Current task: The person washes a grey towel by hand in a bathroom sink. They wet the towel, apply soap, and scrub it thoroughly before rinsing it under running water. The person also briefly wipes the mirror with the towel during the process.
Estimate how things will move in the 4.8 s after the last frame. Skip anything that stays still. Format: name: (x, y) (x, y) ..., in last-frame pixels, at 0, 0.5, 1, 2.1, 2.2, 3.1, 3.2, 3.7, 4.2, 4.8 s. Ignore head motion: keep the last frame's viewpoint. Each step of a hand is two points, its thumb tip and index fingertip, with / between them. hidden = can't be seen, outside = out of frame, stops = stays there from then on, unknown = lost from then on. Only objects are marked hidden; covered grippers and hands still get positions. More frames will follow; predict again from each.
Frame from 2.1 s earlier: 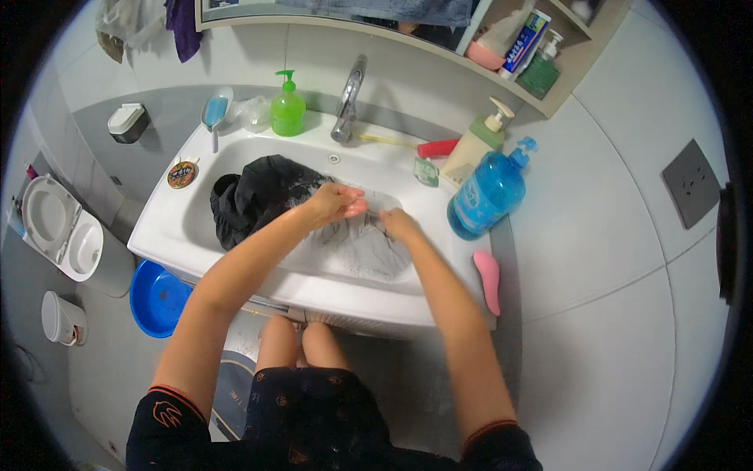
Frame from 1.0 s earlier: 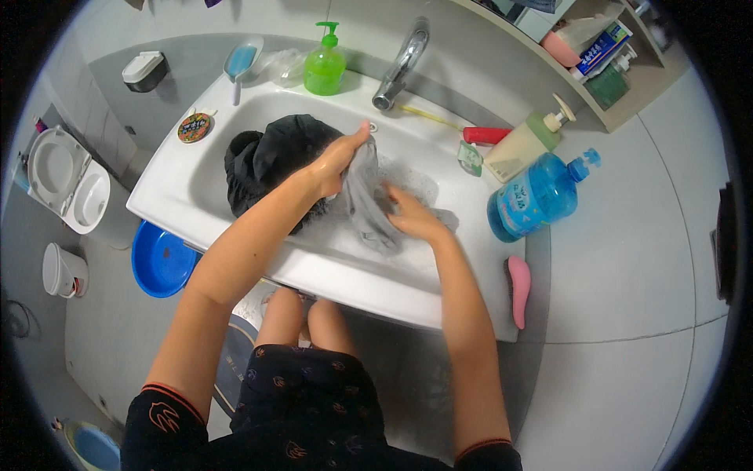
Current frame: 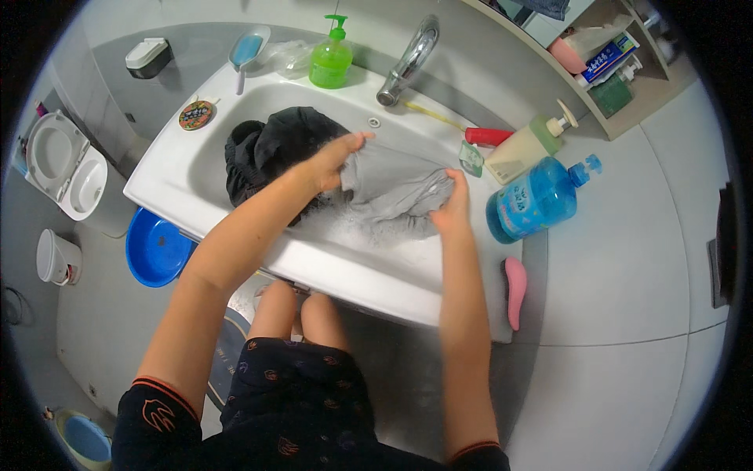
grey towel: (394, 191) (370, 205) (352, 202) (365, 198) (378, 197) (381, 206) (379, 204) (368, 165) (378, 200) (362, 178)
left hand: (363, 132)/(375, 138) (381, 164)/(394, 172) (375, 172)/(388, 179) (359, 142)/(370, 149) (353, 150)/(373, 156) (394, 178)/(390, 155) (385, 182)/(373, 170) (321, 90)/(351, 95) (352, 172)/(359, 158) (346, 143)/(357, 151)
right hand: (440, 167)/(429, 166) (373, 164)/(386, 159) (357, 162)/(365, 162) (376, 165)/(377, 161) (313, 175)/(314, 170) (398, 147)/(400, 149) (392, 145)/(394, 139) (421, 163)/(411, 160) (402, 188)/(420, 181) (303, 176)/(315, 172)

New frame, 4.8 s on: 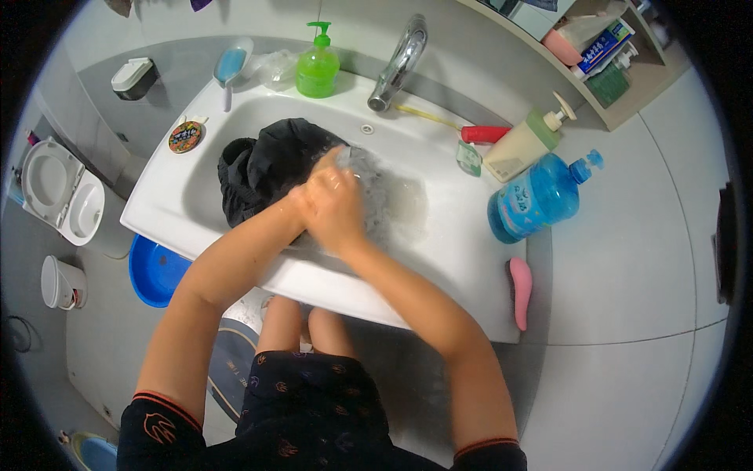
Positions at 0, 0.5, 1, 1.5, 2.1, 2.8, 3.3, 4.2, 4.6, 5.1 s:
grey towel: (362, 192) (379, 219) (445, 265) (445, 265) (445, 265) (411, 242) (432, 213) (446, 191) (410, 224) (376, 212)
left hand: (344, 153)/(355, 160) (388, 172)/(398, 186) (449, 169)/(448, 171) (566, 125)/(576, 141) (558, 125)/(573, 144) (400, 196)/(407, 188) (422, 163)/(428, 139) (431, 196)/(422, 179) (390, 182)/(381, 174) (358, 182)/(359, 166)
right hand: (303, 193)/(314, 187) (407, 157)/(410, 166) (544, 166)/(542, 165) (567, 120)/(562, 132) (568, 121)/(566, 129) (430, 231)/(446, 219) (457, 147)/(447, 150) (530, 95)/(533, 91) (506, 141)/(503, 131) (403, 223)/(410, 206)

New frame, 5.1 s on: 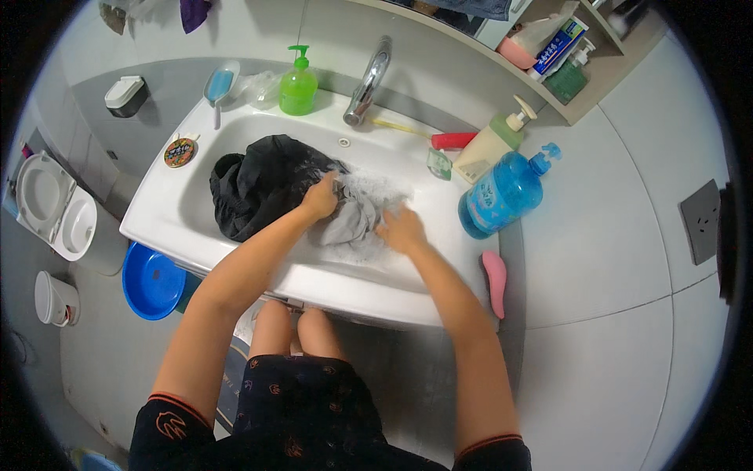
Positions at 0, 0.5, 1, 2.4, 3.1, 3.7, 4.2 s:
grey towel: (353, 217) (360, 211) (348, 205) (339, 210) (338, 217) (356, 216) (355, 213)
left hand: (336, 190)/(336, 176) (354, 161)/(354, 184) (349, 167)/(363, 172) (337, 168)/(353, 171) (358, 178)/(371, 188) (350, 170)/(349, 173) (359, 174)/(373, 183)
right hand: (380, 227)/(387, 211) (393, 160)/(386, 163) (307, 202)/(313, 192) (324, 183)/(334, 177) (347, 180)/(351, 182) (391, 215)/(390, 201) (340, 173)/(353, 165)

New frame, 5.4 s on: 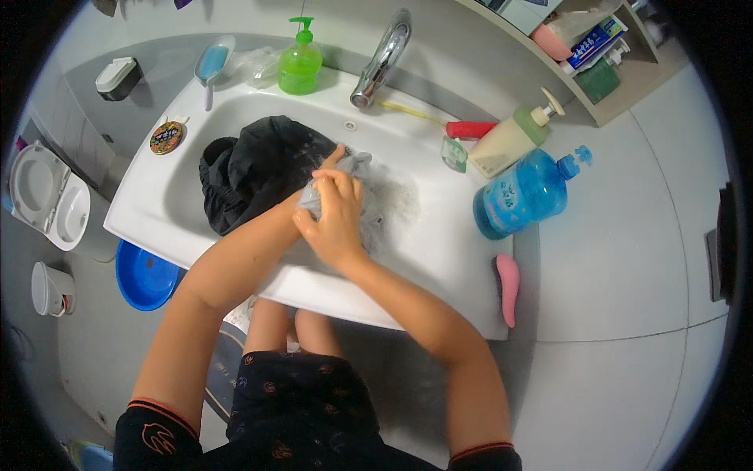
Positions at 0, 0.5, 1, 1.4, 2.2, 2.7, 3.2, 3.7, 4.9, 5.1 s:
grey towel: (355, 198) (365, 205) (375, 219) (393, 203) (361, 206) (357, 220) (370, 216) (364, 222) (354, 196) (359, 211)
left hand: (344, 149)/(364, 161) (368, 160)/(374, 171) (385, 179)/(384, 181) (367, 171)/(361, 165) (344, 152)/(357, 167) (366, 165)/(379, 179) (347, 161)/(350, 163) (368, 173)/(370, 176) (332, 147)/(350, 157) (364, 162)/(377, 170)
right hand: (312, 200)/(321, 183) (378, 160)/(389, 145) (397, 178)/(401, 159) (448, 170)/(444, 155) (313, 194)/(316, 192) (364, 148)/(372, 153) (390, 191)/(400, 183) (360, 153)/(369, 155) (300, 189)/(303, 186) (363, 139)/(368, 142)

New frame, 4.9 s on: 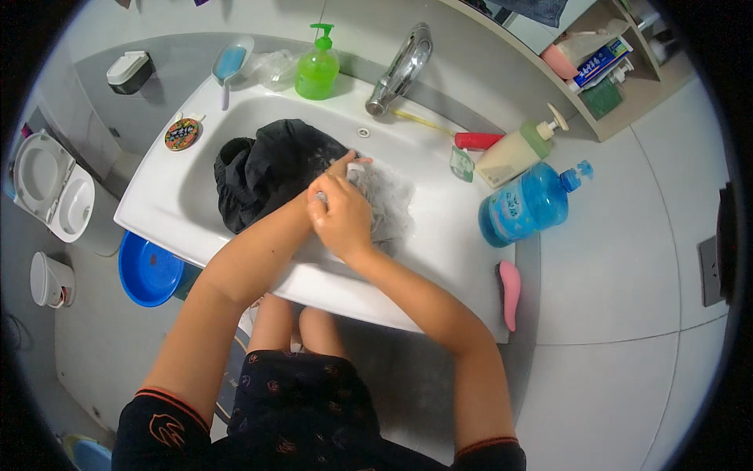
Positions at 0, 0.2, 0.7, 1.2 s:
grey towel: (371, 203) (375, 217) (380, 217) (421, 204)
left hand: (351, 154)/(367, 165) (382, 171)/(393, 179) (385, 164)/(387, 171) (400, 179)/(395, 160)
right hand: (322, 193)/(325, 190) (383, 149)/(388, 152) (389, 184)/(396, 184) (483, 152)/(491, 161)

